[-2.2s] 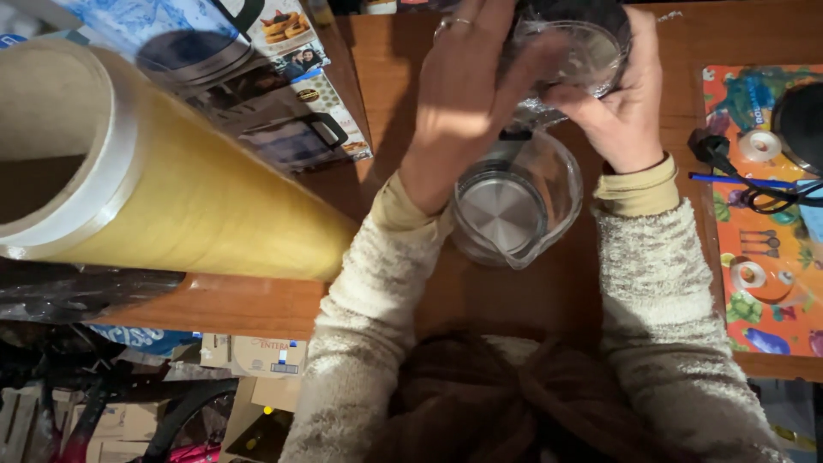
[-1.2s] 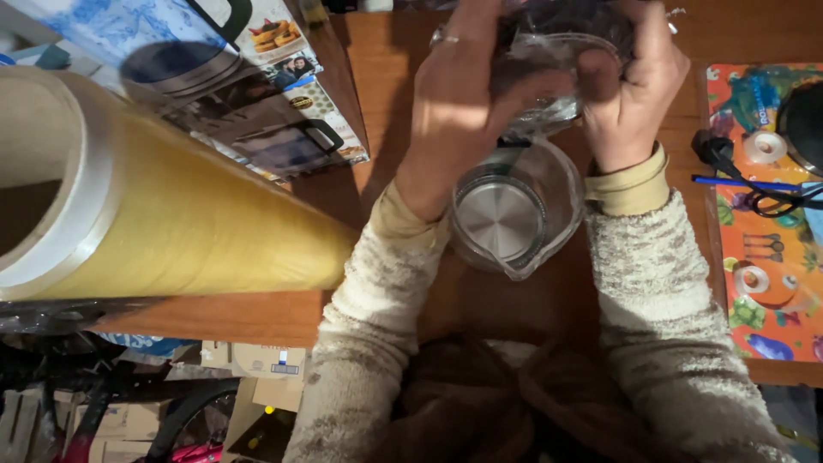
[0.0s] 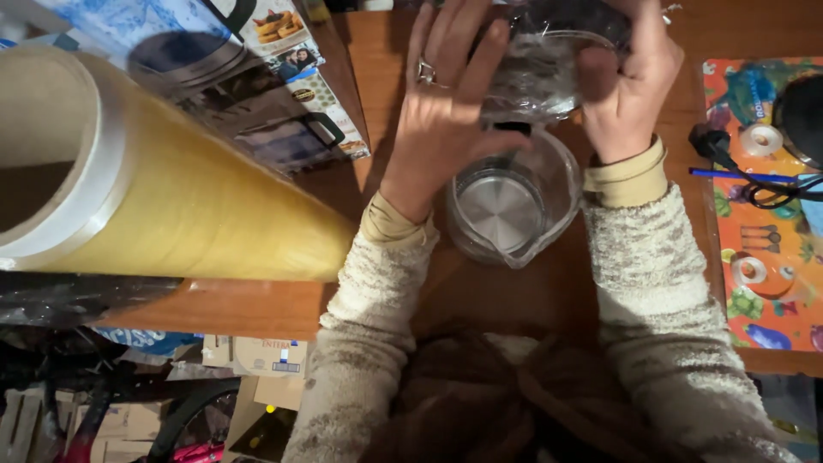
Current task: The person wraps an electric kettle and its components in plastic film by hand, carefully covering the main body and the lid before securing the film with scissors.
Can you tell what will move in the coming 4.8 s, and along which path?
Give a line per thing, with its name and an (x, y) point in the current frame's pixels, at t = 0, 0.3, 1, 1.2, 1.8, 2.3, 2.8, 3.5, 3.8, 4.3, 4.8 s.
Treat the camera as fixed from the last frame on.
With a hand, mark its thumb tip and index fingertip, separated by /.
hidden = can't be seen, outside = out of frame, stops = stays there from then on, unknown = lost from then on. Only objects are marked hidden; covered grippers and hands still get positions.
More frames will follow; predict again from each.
black kettle lid wrapped in plastic film: (550, 54) (554, 53) (556, 54) (543, 52) (548, 67) (523, 170) (521, 181) (535, 169) (523, 167) (527, 179) (532, 183)
left hand: (525, 144)/(504, 29) (519, 133)/(507, 33) (554, 138)/(532, 36) (543, 125)/(470, 18) (481, 88)/(474, 38) (470, 221)/(478, 201) (469, 241)/(478, 225) (532, 201)/(505, 116) (538, 190)/(496, 115) (538, 237)/(482, 135) (527, 271)/(474, 129)
right hand: (586, 53)/outside (587, 48)/outside (586, 44)/(604, 8) (585, 45)/(602, 14) (586, 68)/(601, 39) (553, 232)/(566, 175) (544, 249)/(579, 173) (570, 186)/(571, 92) (501, 221)/(524, 99) (521, 266)/(564, 121) (573, 260)/(596, 140)

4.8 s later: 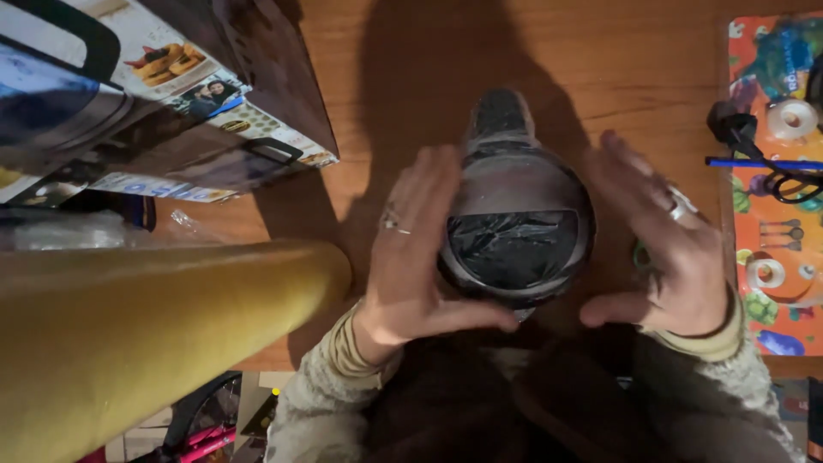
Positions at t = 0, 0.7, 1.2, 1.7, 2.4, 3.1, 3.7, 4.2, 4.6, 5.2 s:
left hand: (512, 321)/(441, 159) (528, 316)/(453, 149) (515, 332)/(420, 153) (525, 326)/(419, 140) (479, 284)/(434, 140) (453, 309)/(408, 190) (509, 305)/(506, 275) (512, 310)/(508, 276) (522, 322)/(507, 280) (526, 315)/(507, 283)
right hand: (565, 308)/(598, 165) (529, 288)/(542, 166) (553, 318)/(625, 159) (536, 318)/(589, 131) (607, 281)/(569, 141) (599, 281)/(614, 175) (493, 302)/(524, 278) (528, 341)/(560, 285) (535, 229)/(533, 166) (524, 231)/(517, 146)

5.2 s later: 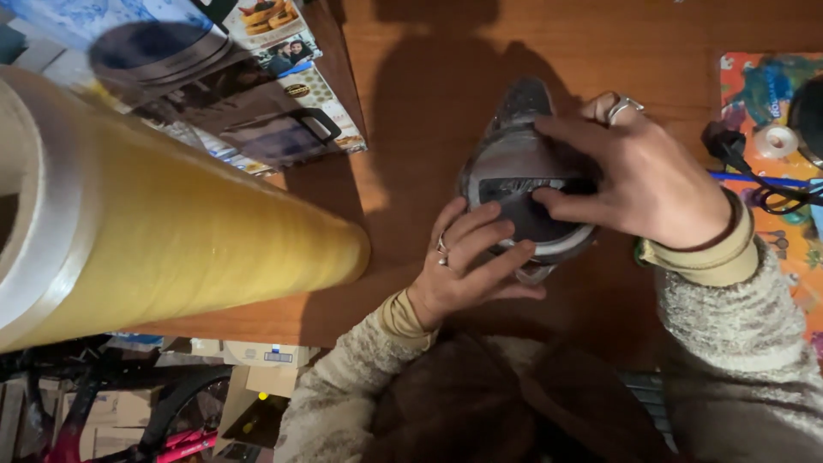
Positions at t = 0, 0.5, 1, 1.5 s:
black kettle lid wrapped in plastic film: (530, 190) (529, 188) (539, 195) (543, 212)
left hand: (541, 288)/(529, 248) (544, 288)/(527, 247) (532, 314)/(513, 247) (550, 210)/(544, 145)
right hand: (547, 200)/(544, 124) (545, 198)/(546, 125) (637, 230)/(607, 142) (526, 262)/(547, 130)

